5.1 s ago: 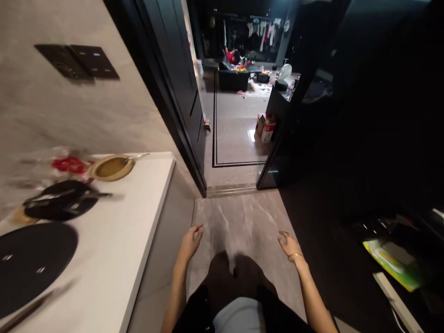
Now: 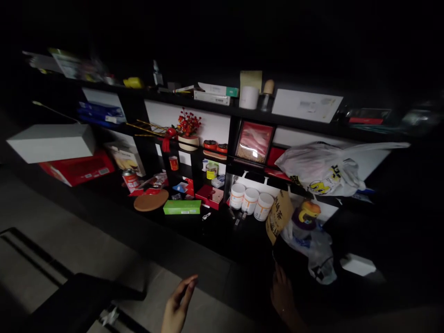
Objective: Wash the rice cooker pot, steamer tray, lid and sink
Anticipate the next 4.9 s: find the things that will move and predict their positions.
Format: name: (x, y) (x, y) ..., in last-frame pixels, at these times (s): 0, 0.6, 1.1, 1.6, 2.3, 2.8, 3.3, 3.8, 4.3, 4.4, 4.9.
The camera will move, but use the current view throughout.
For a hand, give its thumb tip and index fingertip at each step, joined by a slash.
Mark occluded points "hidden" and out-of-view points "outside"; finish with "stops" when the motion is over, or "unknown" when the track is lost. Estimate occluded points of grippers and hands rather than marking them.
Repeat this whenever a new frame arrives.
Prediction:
left hand: (196, 278)/(200, 273) (157, 274)/(165, 269) (168, 280)/(175, 278) (174, 278)/(179, 277) (204, 267)/(208, 267) (184, 283)/(190, 280) (174, 256)/(185, 249) (150, 235)/(164, 229) (155, 227)/(165, 228) (158, 229)/(166, 230) outside
right hand: (277, 285)/(272, 270) (281, 288)/(277, 271) (283, 292)/(279, 272) (282, 291)/(277, 271) (283, 288)/(274, 270) (284, 288)/(274, 270) (247, 189)/(243, 178) outside outside outside unknown

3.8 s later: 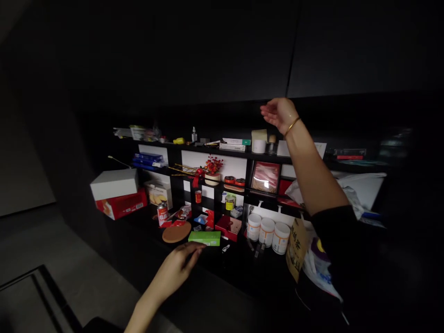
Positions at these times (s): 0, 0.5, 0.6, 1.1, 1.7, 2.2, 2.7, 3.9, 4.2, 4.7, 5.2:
black cabinet door: (225, 51) (225, 51) (225, 51) (219, 21) outside outside outside outside outside (183, 59) (209, 104)
translucent cream trash bag: hidden hidden hidden hidden hidden hidden hidden hidden hidden (236, 162) (225, 280)
left hand: (202, 248)/(207, 247) (203, 243)/(207, 247) (204, 246)/(206, 250) (218, 120)/(201, 90) (152, 45)/(124, 52) (144, 47)/(124, 59) (96, 35)/(89, 40) (75, 31)/(65, 44) (81, 33)/(60, 48) (171, 65)/(157, 70) (229, 251)/(225, 261)
right hand: (263, 94)/(265, 103) (265, 85)/(264, 96) (266, 82)/(264, 95) (251, 113)/(246, 92) (253, 73)/(252, 74) (229, 81)/(233, 80) (197, 88)/(197, 90) unknown

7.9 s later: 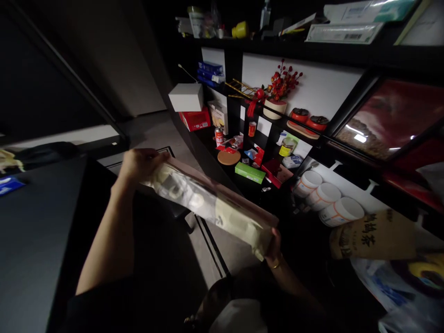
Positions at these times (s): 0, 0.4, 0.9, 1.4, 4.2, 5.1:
translucent cream trash bag: (212, 205) (183, 208) (213, 242) (234, 265) hidden hidden
small bundle of plastic bags: hidden (268, 177) (278, 178) (266, 192) hidden hidden
left hand: (162, 155)/(153, 162) (171, 194)/(163, 201) (230, 265)/(227, 272) (222, 240)/(234, 251) unknown

